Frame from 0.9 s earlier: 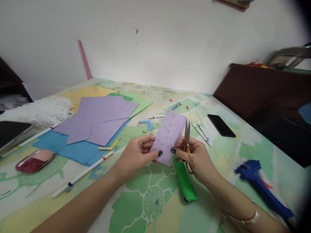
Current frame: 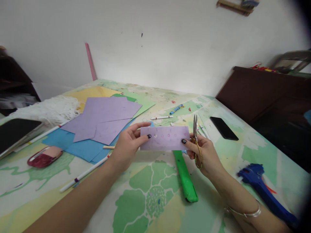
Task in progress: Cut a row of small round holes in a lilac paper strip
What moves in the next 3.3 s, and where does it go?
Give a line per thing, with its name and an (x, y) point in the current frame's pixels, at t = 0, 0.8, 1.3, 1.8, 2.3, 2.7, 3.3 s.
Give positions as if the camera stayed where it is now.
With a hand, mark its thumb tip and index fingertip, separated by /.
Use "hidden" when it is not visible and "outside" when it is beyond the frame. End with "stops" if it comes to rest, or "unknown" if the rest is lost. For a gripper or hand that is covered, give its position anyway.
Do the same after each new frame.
lilac paper strip: (164, 138) (163, 141) (161, 135) (157, 134) (147, 122) (155, 118) (158, 120)
green utility knife: (185, 175) (185, 175) (185, 175) (184, 172) (175, 160) (184, 156) (171, 160)
left hand: (153, 135)/(152, 124) (155, 135)/(153, 133) (146, 126)/(144, 138) (143, 122)/(145, 132) (147, 125)/(142, 123) (147, 124)/(145, 123) (144, 125)/(145, 127)
right hand: (183, 140)/(186, 140) (182, 140)/(186, 140) (199, 145)/(196, 142) (177, 159)/(184, 163) (172, 164)/(167, 149) (177, 154)/(171, 145) (171, 161)/(165, 147)

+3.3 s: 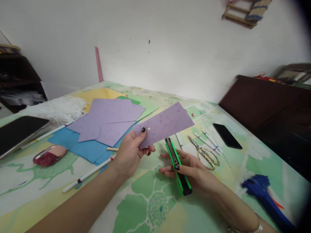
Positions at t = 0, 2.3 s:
lilac paper strip: (164, 125) (183, 172)
left hand: (149, 129)/(150, 131) (167, 157)/(157, 162)

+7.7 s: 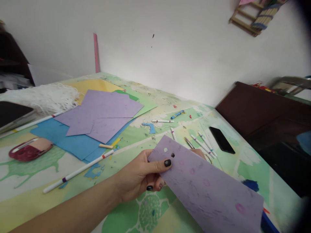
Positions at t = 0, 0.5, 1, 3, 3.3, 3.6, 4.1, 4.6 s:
lilac paper strip: (199, 184) (201, 186) (195, 183) (160, 148) (162, 150) (162, 153) stops
green utility knife: hidden hidden hidden (182, 166) (182, 168) (182, 171) (192, 201) (183, 172)
left hand: (173, 161)/(172, 167) (175, 165)/(176, 172) (172, 159)/(170, 165) (164, 154)/(164, 159) (163, 155)/(166, 161) stops

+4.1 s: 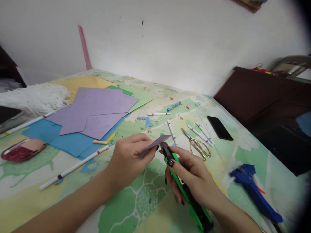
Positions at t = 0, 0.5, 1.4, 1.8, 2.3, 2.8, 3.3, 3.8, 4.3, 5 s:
lilac paper strip: (154, 146) (153, 144) (153, 141) (157, 145) (157, 146) (156, 147) (158, 145) (165, 146) (142, 140) (146, 151)
green utility knife: (185, 187) (176, 160) (178, 160) (177, 161) (185, 187) (188, 191) (195, 190) (202, 193) (178, 156) (183, 162)
right hand: (168, 159)/(159, 149) (170, 162)/(164, 148) (172, 162)/(166, 151) (170, 163)/(164, 150) (168, 161)/(159, 149) (171, 160)/(157, 149) (175, 154)/(155, 157) (179, 156)/(152, 171) (173, 156)/(168, 156) (198, 150)/(199, 148)

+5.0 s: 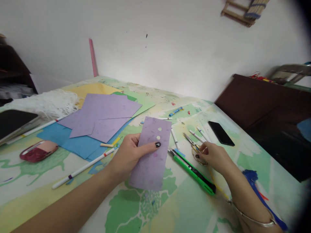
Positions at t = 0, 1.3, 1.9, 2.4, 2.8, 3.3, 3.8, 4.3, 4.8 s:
lilac paper strip: (151, 153) (160, 157) (156, 159) (156, 148) (155, 147) (155, 149) (155, 151) (157, 153) (155, 151)
gold-handled scissors: (195, 148) (183, 161) (174, 171) (181, 165) (180, 162) (180, 161) (178, 161) (178, 161) (193, 145)
left hand: (161, 145)/(158, 147) (161, 141)/(160, 154) (158, 149)/(157, 149) (165, 149)/(163, 144) (164, 147)/(163, 144) (164, 148)/(164, 146) (165, 150)/(165, 147) (166, 150)/(165, 147) (163, 147)/(162, 146)
right hand: (199, 155)/(200, 153) (169, 164)/(172, 163) (167, 175)/(166, 173) (172, 165)/(173, 166) (175, 162)/(178, 163) (177, 159)/(179, 155) (176, 160)/(178, 156) (175, 160)/(179, 156) (186, 148)/(192, 148)

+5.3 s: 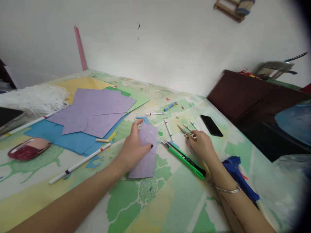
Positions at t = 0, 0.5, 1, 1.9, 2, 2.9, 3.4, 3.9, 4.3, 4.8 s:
green utility knife: (185, 160) (185, 160) (183, 158) (189, 159) (188, 158) (179, 148) (172, 139) (170, 135) (173, 134) (178, 135)
left hand: (151, 142)/(144, 121) (148, 159)/(149, 148) (154, 192)/(152, 172) (152, 193)/(158, 173) (149, 188)/(157, 172) (158, 192)/(160, 175) unknown
right hand: (190, 137)/(190, 133) (186, 135)/(188, 133) (173, 154)/(176, 151) (173, 138)/(173, 140) unknown

